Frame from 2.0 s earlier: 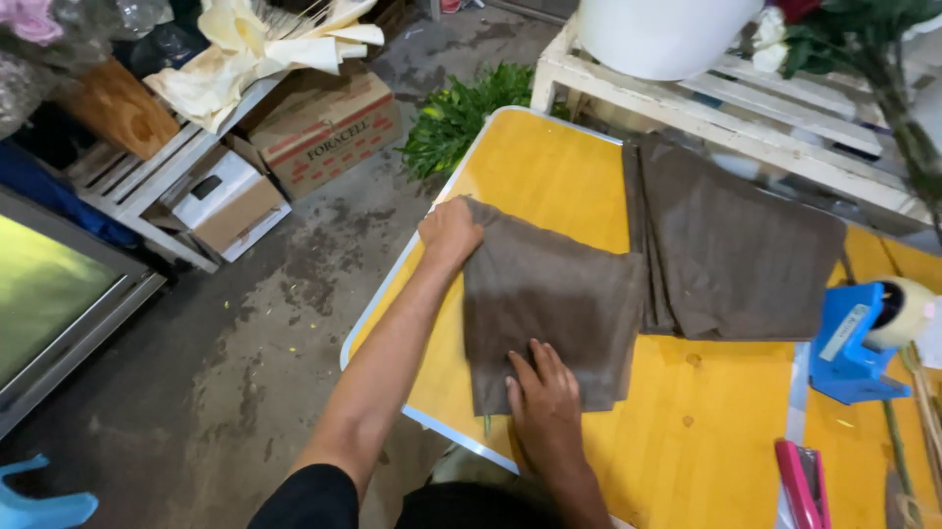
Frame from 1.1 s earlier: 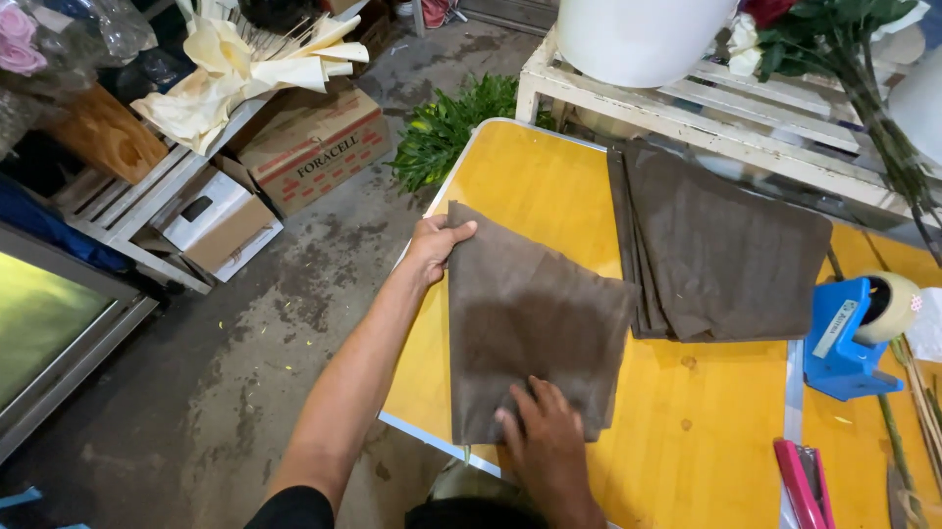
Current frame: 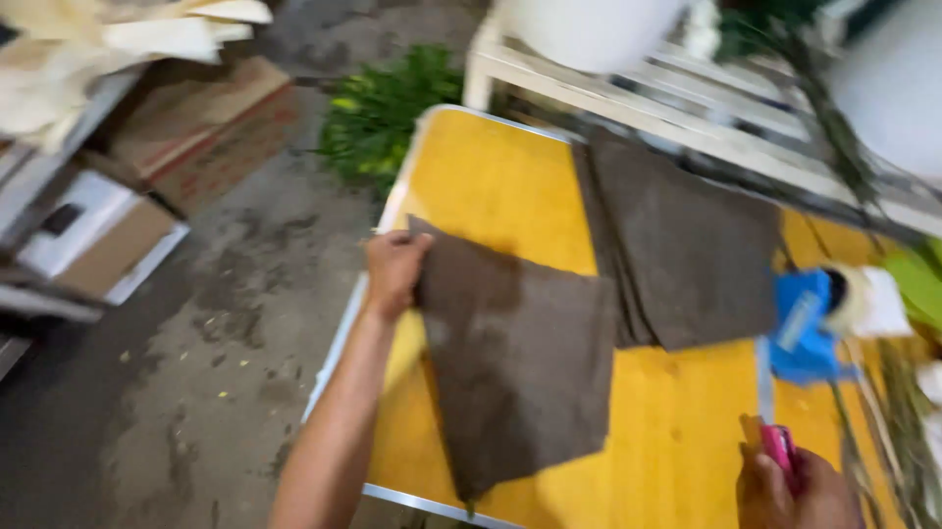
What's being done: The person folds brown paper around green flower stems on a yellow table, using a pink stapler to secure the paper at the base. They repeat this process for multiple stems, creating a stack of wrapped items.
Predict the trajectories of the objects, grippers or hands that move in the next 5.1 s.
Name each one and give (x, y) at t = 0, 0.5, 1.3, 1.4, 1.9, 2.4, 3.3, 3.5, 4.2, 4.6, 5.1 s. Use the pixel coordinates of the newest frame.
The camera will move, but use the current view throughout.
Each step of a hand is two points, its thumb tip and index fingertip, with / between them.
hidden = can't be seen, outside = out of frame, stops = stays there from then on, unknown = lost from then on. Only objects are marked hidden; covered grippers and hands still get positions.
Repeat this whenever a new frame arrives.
pink stapler: (780, 453) (526, 236) (445, 200) (441, 203) (439, 209) (442, 208) (699, 435) stops
folded brown paper with green stem: (512, 360) (501, 355) (491, 330) (489, 331) (489, 329) (495, 337) (507, 346) (512, 323) (519, 320) (518, 322) (518, 328)
left hand: (430, 238)/(425, 241) (423, 231)/(420, 231) (429, 231)/(428, 230) (429, 229)/(425, 228) (438, 235)/(423, 225) (430, 229)/(423, 242) (421, 235)/(420, 239) (421, 222)/(417, 233) (451, 356)/(443, 341) (445, 344)/(441, 340) (448, 347)/(437, 350)
right hand: (750, 459)/(774, 457) (507, 237)/(521, 223) (436, 182)/(437, 188) (435, 186)/(434, 188) (428, 192)/(429, 195) (427, 201)/(433, 198) (697, 431)/(715, 420) (616, 435)/(627, 405) (487, 406)/(482, 374) (479, 436)/(481, 380) (473, 454)/(462, 398)

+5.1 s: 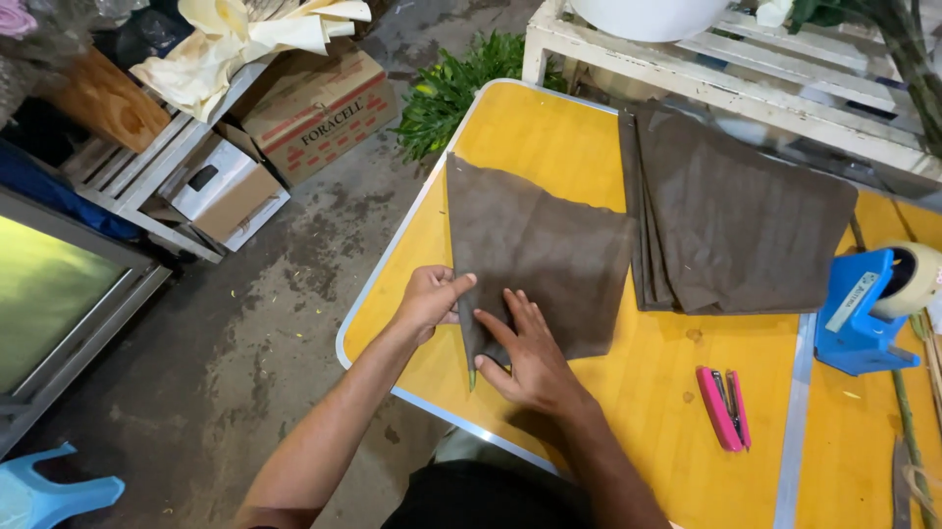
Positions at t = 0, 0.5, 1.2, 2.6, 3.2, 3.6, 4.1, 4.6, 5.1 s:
pink stapler: (723, 408) (723, 408) (696, 397) (522, 392) (518, 384) (509, 387) (510, 384) (508, 376) (508, 371)
folded brown paper with green stem: (536, 264) (537, 261) (547, 247) (520, 245) (520, 249) (513, 249) (516, 253) stops
left hand: (473, 277)/(465, 283) (475, 285)/(467, 289) (497, 271)/(491, 277) (491, 285)/(486, 268) (498, 311)/(496, 285) (498, 325)/(488, 282) (503, 332)/(491, 284) (510, 330)/(498, 288) (490, 311)/(498, 289)
right hand: (477, 362)/(474, 314) (485, 349)/(487, 308) (688, 399)/(687, 403) (529, 382)/(504, 407) (520, 375)/(499, 388) (509, 377)/(491, 387) (507, 379)/(493, 388) (504, 376)/(495, 391) (512, 363)/(498, 389)

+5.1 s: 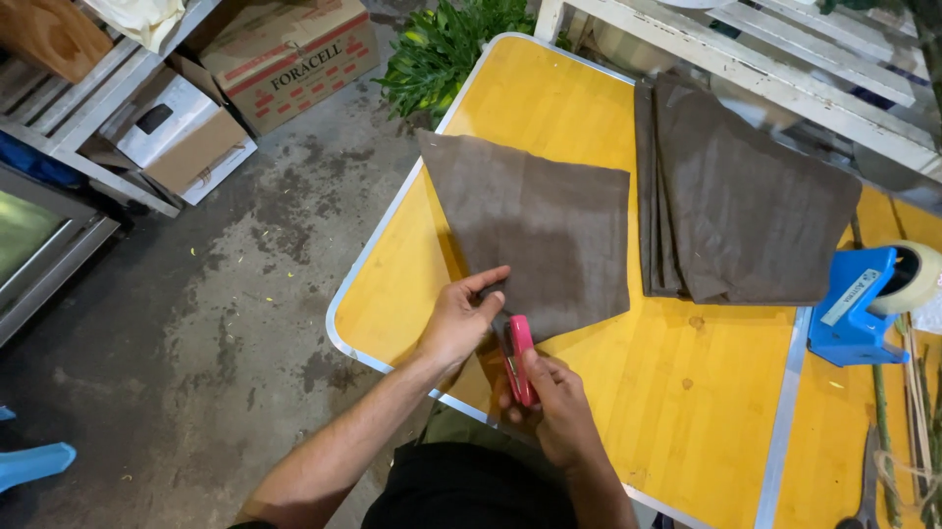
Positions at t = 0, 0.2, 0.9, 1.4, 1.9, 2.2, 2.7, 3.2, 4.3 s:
pink stapler: (520, 359) (521, 369) (517, 355) (515, 356) (699, 418) (827, 469) (828, 450) stops
folded brown paper with green stem: (536, 235) (530, 228) (544, 238) (555, 243) (550, 246) (568, 210) (561, 191) (533, 164) (465, 124)
folded brown paper sheet: (752, 201) (752, 201) (752, 201) (752, 201) (752, 201) (752, 201) (758, 201) (754, 186) (564, 189)
left hand: (500, 293)/(508, 268) (493, 289)/(501, 263) (500, 285)/(480, 242) (525, 321)/(515, 355) (499, 297)/(485, 303) (533, 267)/(532, 256) (503, 206)/(502, 203) (494, 206)/(499, 200) (488, 190)/(484, 204)
right hand: (525, 351)/(508, 377) (522, 361)/(516, 388) (517, 348)/(518, 378) (515, 350)/(515, 376) (693, 429)/(704, 422) (822, 464)/(846, 485) (681, 262)/(700, 236) (725, 245)/(725, 228) (497, 242)/(508, 218)

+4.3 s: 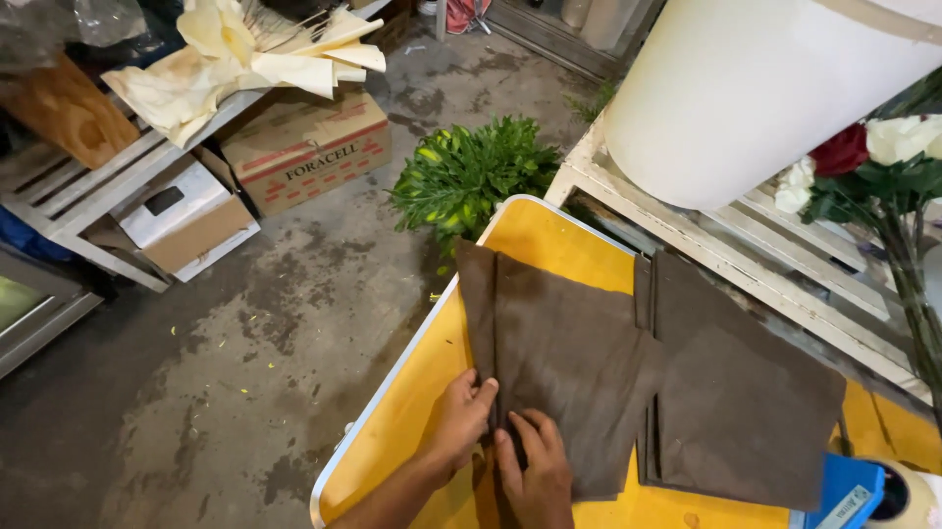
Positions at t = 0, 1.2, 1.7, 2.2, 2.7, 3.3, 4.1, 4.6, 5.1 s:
folded brown paper with green stem: (477, 309) (481, 338) (487, 336) (488, 340) (452, 347) (480, 346) (452, 336) stops
folded brown paper sheet: (567, 375) (576, 390) (580, 384) (570, 388) (539, 401) (577, 404) stops
folded brown paper sheet: (743, 394) (743, 394) (743, 394) (751, 398) (757, 412) (790, 434) stops
left hand: (494, 378)/(488, 392) (495, 405)/(481, 418) (505, 417)/(497, 419) (507, 429)/(505, 414) (464, 436)/(461, 421) (481, 429)/(462, 411) (512, 394)/(519, 356) (512, 397)/(522, 355) (523, 420)/(522, 358)
right hand: (499, 438)/(511, 410) (518, 512)/(512, 472) (499, 489)/(500, 444) (610, 424)/(617, 395) (648, 442)/(662, 409) (507, 410)/(511, 375) (503, 407)/(510, 372) (574, 416)/(590, 384) (615, 469)/(626, 443)

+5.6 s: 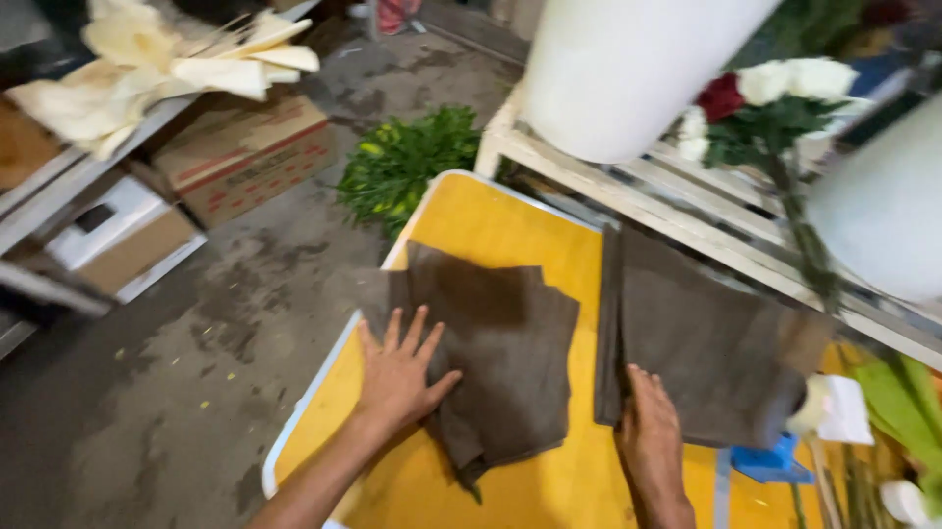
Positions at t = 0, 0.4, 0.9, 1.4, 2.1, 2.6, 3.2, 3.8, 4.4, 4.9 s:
folded brown paper sheet: (704, 345) (716, 351) (552, 335) (536, 357) (540, 352) (546, 362) stops
left hand: (459, 375)/(441, 324) (462, 379)/(458, 332) (458, 382)/(453, 337) (461, 375)/(460, 332) (467, 399)/(467, 341) (470, 397)/(470, 341) (434, 361)/(432, 325) (467, 379)/(475, 345) (457, 392)/(450, 350) (479, 395)/(473, 351)
right hand: (632, 410)/(632, 370) (668, 399)/(674, 379) (496, 416)/(497, 386) (444, 447)/(458, 410) (480, 466)/(493, 421) (523, 433)/(531, 400) (454, 390)/(465, 354) (544, 391)/(544, 362) (649, 427)/(633, 386) (648, 423)/(637, 386)

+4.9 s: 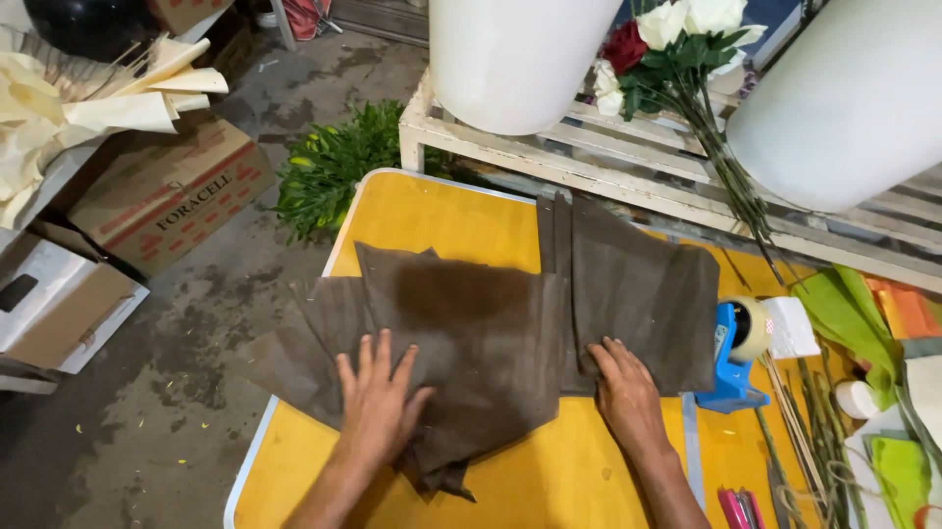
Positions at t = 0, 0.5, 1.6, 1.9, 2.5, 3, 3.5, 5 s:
folded brown paper sheet: (642, 297) (637, 303) (492, 341) stops
folded brown paper sheet: hidden hidden (627, 302) (627, 302) (627, 302) (635, 302) (644, 308) (487, 329)
left hand: (436, 392)/(422, 350) outside/(596, 490) (429, 376)/(430, 356) (432, 419)/(430, 371) (455, 416)/(457, 365) (445, 412)/(443, 360) (442, 413)/(435, 361) (419, 371)/(421, 342)
right hand: (610, 382)/(593, 348) (644, 363)/(643, 334) (464, 455)/(440, 430) (452, 477)/(443, 434) (501, 419)/(509, 387) (591, 398)/(603, 368) (633, 371)/(626, 348) (461, 423)/(439, 399)

